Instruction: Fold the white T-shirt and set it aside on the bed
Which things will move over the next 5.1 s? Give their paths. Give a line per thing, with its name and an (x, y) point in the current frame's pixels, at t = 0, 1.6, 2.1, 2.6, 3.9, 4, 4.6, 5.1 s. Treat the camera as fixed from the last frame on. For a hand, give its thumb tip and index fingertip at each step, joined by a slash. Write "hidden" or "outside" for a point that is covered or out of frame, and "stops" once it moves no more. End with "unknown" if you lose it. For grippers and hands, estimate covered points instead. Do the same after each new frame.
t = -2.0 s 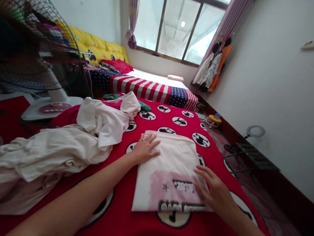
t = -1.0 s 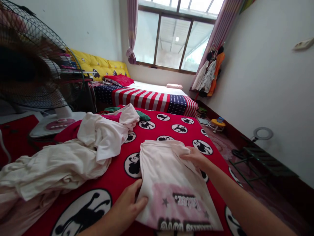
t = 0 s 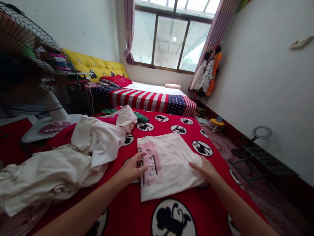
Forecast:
white T-shirt with pink print: (168, 165) (188, 130) stops
left hand: (148, 166)/(146, 154) (171, 135)/(176, 132) (181, 137)/(180, 139) (179, 140)/(180, 138) (160, 190)/(156, 164) (141, 217)/(147, 187) (139, 174)/(144, 169) (140, 171)/(144, 158)

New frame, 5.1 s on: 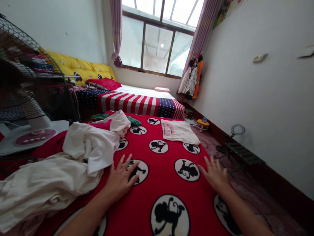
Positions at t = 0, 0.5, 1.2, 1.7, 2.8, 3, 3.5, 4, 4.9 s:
plain white garment: (93, 144) (93, 144) (98, 143) (95, 141) (138, 174) (140, 181) (124, 193) (110, 186) (79, 173)
magenta garment: (53, 145) (53, 145) (53, 145) (53, 145) (53, 145) (53, 145) (53, 145) (53, 145) (90, 134)
right hand: (199, 166)/(206, 159) (205, 166)/(207, 160) (151, 170)/(150, 163) (151, 170)/(150, 163) (155, 165)/(148, 167) (151, 170)/(147, 170) (143, 194)/(129, 182) (137, 193)/(131, 188) (137, 191)/(132, 189)

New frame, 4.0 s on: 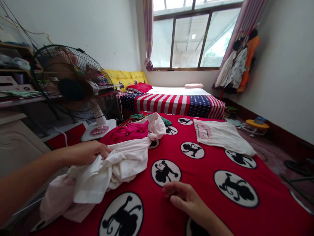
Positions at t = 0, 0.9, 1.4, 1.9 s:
plain white garment: (145, 183) (123, 165) stops
magenta garment: (127, 132) (130, 131) (127, 125) (161, 155)
right hand: (170, 198)/(164, 190) (170, 196)/(165, 191) (169, 196)/(165, 192) (195, 173)/(193, 159)

